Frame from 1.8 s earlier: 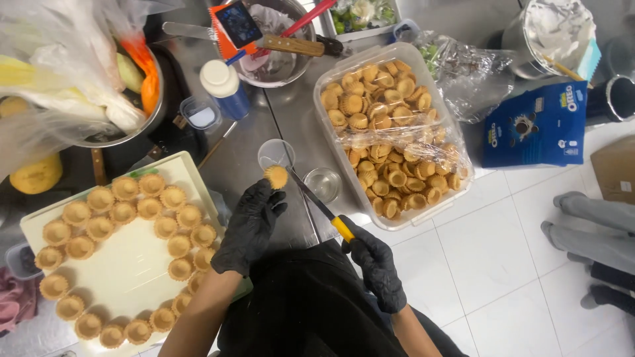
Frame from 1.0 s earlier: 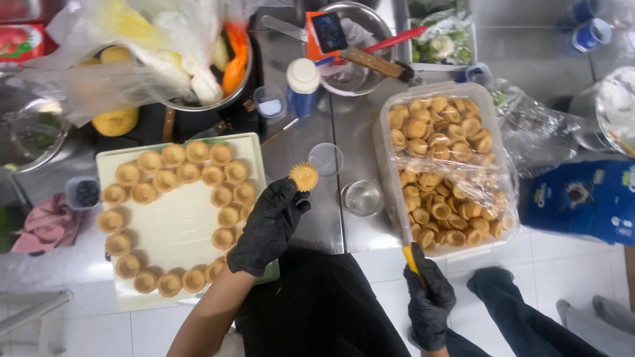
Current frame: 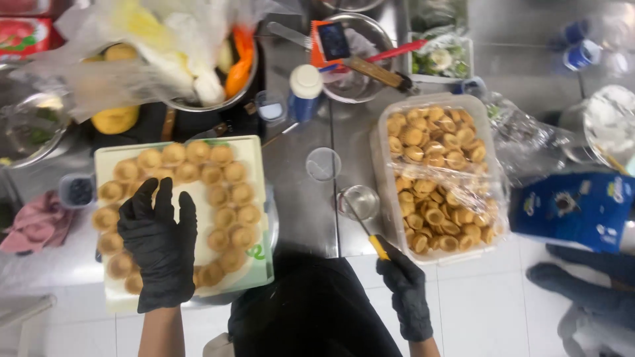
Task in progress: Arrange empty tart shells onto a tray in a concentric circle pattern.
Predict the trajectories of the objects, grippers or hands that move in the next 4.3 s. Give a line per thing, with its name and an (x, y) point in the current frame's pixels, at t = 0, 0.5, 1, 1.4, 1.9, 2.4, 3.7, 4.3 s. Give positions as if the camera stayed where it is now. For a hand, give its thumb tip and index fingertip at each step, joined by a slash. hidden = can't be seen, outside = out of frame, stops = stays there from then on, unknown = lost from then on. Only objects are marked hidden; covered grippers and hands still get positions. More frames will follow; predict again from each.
yellow-handled spatula: (366, 229) (361, 244) (371, 250) (375, 253) (373, 254) (372, 244) (364, 233) (361, 229)
fluted tart shell: hidden hidden hidden hidden hidden (459, 209) (325, 193) (331, 188)
left hand: (183, 196)/(168, 181) (433, 217)/(436, 215) (442, 220)/(451, 220) (462, 216)/(467, 217) (457, 215)/(463, 217) (457, 213)/(465, 201) (312, 198)/(315, 195) (316, 197)/(322, 191)
right hand: (382, 268)/(382, 243) (376, 279)/(375, 254) (380, 273)/(380, 249) (385, 276)/(383, 253) (380, 275)/(378, 253) (381, 276)/(379, 250) (377, 258)/(370, 248) (377, 272)/(375, 257)

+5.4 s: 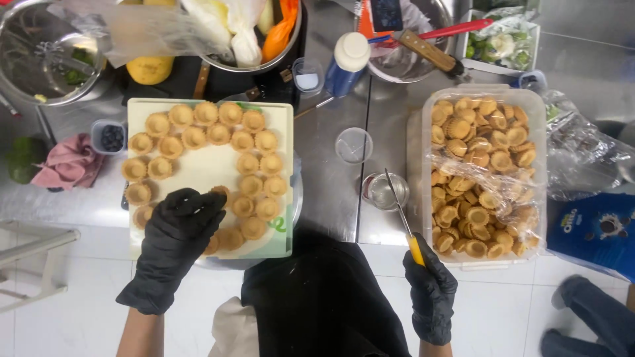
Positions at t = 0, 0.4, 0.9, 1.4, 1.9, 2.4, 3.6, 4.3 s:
yellow-handled spatula: (405, 220) (394, 214) (383, 226) (389, 239) (389, 212) (383, 220) (408, 240) (382, 218)
fluted tart shell: (219, 195) (222, 218) (216, 220) stops
fluted tart shell: hidden hidden hidden hidden (409, 158) (349, 175) (254, 168) (194, 218)
left hand: (218, 210)/(220, 191) (206, 238)/(221, 221) (375, 232)/(411, 218) (473, 213)/(473, 212) (412, 168)/(408, 166) (341, 179)/(343, 177) (241, 184)/(240, 173) (182, 238)/(189, 227)
right hand: (416, 266)/(420, 242) (409, 262)/(412, 234) (399, 269)/(397, 243) (395, 278)/(394, 259) (390, 245)/(400, 226) (390, 255)/(388, 241) (408, 275)/(418, 253) (395, 262)/(401, 238)

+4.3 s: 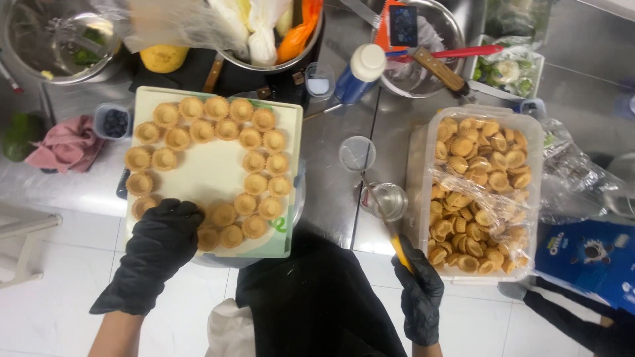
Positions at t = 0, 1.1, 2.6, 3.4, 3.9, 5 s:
yellow-handled spatula: (388, 224) (403, 251) (379, 215) (387, 221) (374, 212) (361, 235)
fluted tart shell: hidden (467, 227) (359, 175) (191, 179) (172, 206) (178, 212)
left hand: (188, 231)/(197, 219) (475, 239)/(480, 229) (345, 183)/(351, 181) (201, 195)/(196, 185) (166, 224)/(174, 211) (481, 253)/(478, 250)
right hand: (398, 268)/(406, 245) (403, 280)/(411, 256) (393, 270)/(398, 256) (393, 266)/(402, 238) (384, 262)/(392, 234) (381, 285)/(382, 268)

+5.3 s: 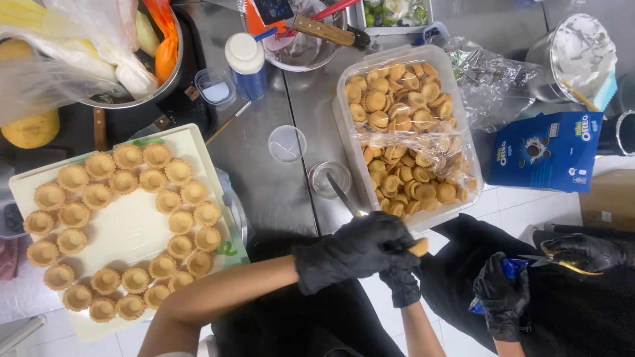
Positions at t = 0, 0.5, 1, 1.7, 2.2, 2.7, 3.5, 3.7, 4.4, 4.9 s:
yellow-handled spatula: (350, 205) (328, 207) (321, 197) (288, 213) (320, 208) (287, 214) (308, 202) (306, 202) (326, 247) (342, 213)
fluted tart shell: (419, 247) (285, 207) (270, 195) (243, 185) (156, 207) (61, 267) (78, 264) stops
left hand: (410, 268)/(405, 247) (280, 218)/(282, 213) (264, 210)/(264, 202) (233, 204)/(235, 194) (157, 231)/(146, 219) (75, 285)/(64, 273) (74, 249)/(52, 253) (196, 204)/(183, 193) (420, 205)/(421, 197) (403, 166)/(402, 160)
right hand: (379, 252)/(384, 241) (339, 236)/(338, 220) (341, 237)/(337, 220) (331, 256)/(317, 230) (345, 253)/(345, 228) (316, 255)/(304, 231) (337, 242)/(335, 215) (335, 241)/(329, 220) (338, 264)/(339, 246) (348, 239)/(349, 218)

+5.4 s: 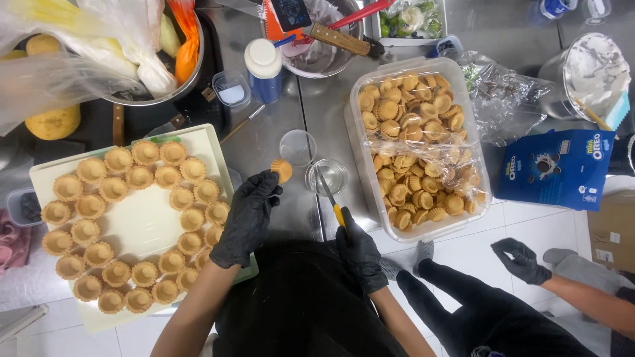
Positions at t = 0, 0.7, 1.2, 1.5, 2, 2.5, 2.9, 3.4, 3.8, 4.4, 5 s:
yellow-handled spatula: (332, 200) (331, 203) (322, 204) (333, 206) (330, 197) (322, 195) (324, 208) (340, 234) (343, 233) (323, 199) (328, 206)
fluted tart shell: (281, 172) (286, 177) (290, 168) (288, 164) (179, 196) (147, 195) (150, 200) stops
fluted tart shell: hidden hidden hidden hidden hidden hidden hidden hidden hidden (439, 214) (276, 186)
left hand: (270, 180)/(275, 176) (279, 185)/(282, 182) (279, 180)/(282, 174) (276, 179)/(277, 175) (187, 220)/(185, 202) (150, 232)/(151, 203) (267, 194)/(280, 172) (414, 183)/(416, 180) (427, 170)/(427, 166) (431, 213)/(437, 204) (271, 193)/(271, 174)
right hand: (342, 234)/(346, 207) (347, 233)/(346, 217) (340, 250)/(341, 230) (354, 258)/(350, 233) (347, 238)/(349, 215) (345, 234)/(344, 215) (347, 239)/(341, 223) (348, 252)/(344, 236) (351, 249)/(346, 234) (339, 230)/(342, 214) (347, 230)/(338, 219)

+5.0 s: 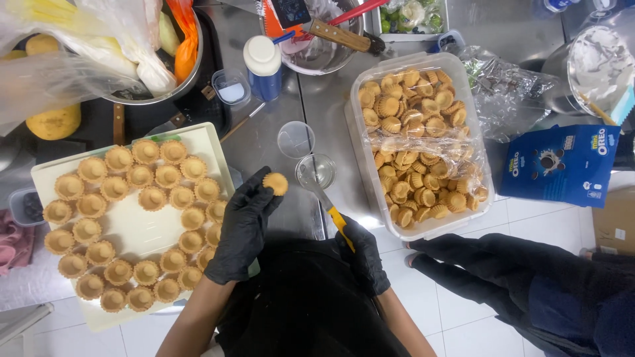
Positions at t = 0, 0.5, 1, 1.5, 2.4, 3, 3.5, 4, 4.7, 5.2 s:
yellow-handled spatula: (327, 203) (313, 205) (344, 208) (338, 195) (323, 221) (345, 227) (340, 227) (332, 222) (315, 194) (321, 202)
fluted tart shell: (275, 183) (275, 171) (264, 171) (121, 205) (120, 211) stops
fluted tart shell: hidden hidden hidden hidden hidden hidden hidden (414, 181) (279, 178) (277, 170)
left hand: (269, 190)/(269, 171) (268, 186)/(263, 165) (244, 186)/(247, 163) (121, 225)/(121, 209) (292, 191)/(309, 174) (435, 164)/(448, 156) (421, 154)/(423, 153) (414, 184)/(414, 172) (277, 193)/(280, 171) (272, 184)/(267, 162)
right hand: (347, 227)/(337, 216) (339, 250)/(336, 224) (357, 249)/(358, 231) (357, 238)/(361, 216) (333, 250)/(331, 223) (354, 255)/(355, 231) (347, 254)/(350, 230) (344, 252)/(344, 226) (327, 220)/(324, 205) (351, 243)/(347, 225)

